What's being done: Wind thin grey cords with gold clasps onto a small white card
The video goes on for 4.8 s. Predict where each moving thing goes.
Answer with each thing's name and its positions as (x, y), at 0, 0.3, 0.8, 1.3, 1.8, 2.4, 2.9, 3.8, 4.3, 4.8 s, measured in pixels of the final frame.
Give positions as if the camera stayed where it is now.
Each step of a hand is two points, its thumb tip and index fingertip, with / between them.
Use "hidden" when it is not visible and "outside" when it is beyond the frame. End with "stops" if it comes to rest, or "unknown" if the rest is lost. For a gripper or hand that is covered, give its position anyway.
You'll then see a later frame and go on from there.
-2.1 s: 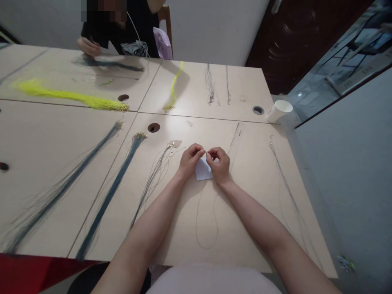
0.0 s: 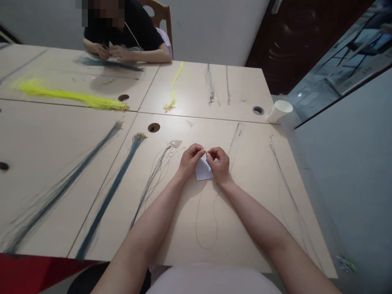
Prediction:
thin grey cord with gold clasp: (207, 248) (207, 248) (207, 248) (207, 249) (207, 248) (208, 248) (211, 248) (216, 245) (214, 247) (215, 249)

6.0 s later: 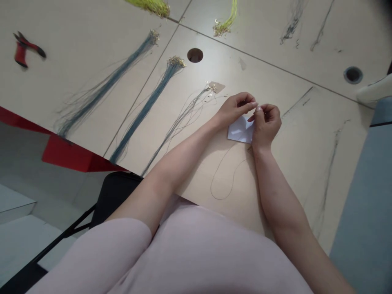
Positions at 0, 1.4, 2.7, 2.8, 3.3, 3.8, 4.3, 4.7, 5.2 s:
thin grey cord with gold clasp: (219, 199) (220, 192) stops
left hand: (258, 105)/(253, 107) (253, 99)/(247, 103) stops
right hand: (261, 108)/(257, 110) (251, 107)/(251, 107) stops

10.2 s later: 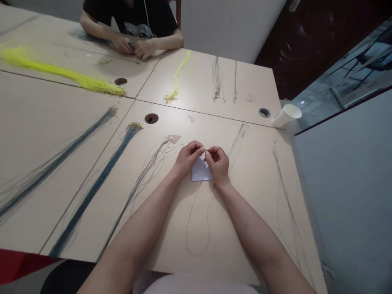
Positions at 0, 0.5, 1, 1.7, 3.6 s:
thin grey cord with gold clasp: (197, 255) (197, 255) (197, 259) (197, 271) hidden
left hand: (205, 150)/(203, 152) (205, 150)/(203, 152) (204, 149)/(201, 152) (204, 148)/(202, 149) (6, 88)/outside
right hand: (207, 153)/(208, 153) (207, 153)/(208, 153) (214, 149)/(209, 151) (226, 147)/(223, 147) (225, 150)/(222, 150)

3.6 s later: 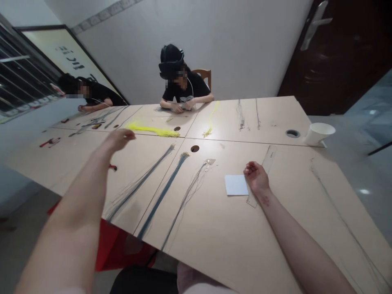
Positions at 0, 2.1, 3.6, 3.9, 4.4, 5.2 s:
right hand: (254, 163)/(252, 164) (252, 156)/(251, 158) (251, 154)/(249, 156) (252, 155)/(250, 156) (252, 155)/(251, 156) (253, 160)/(251, 162)

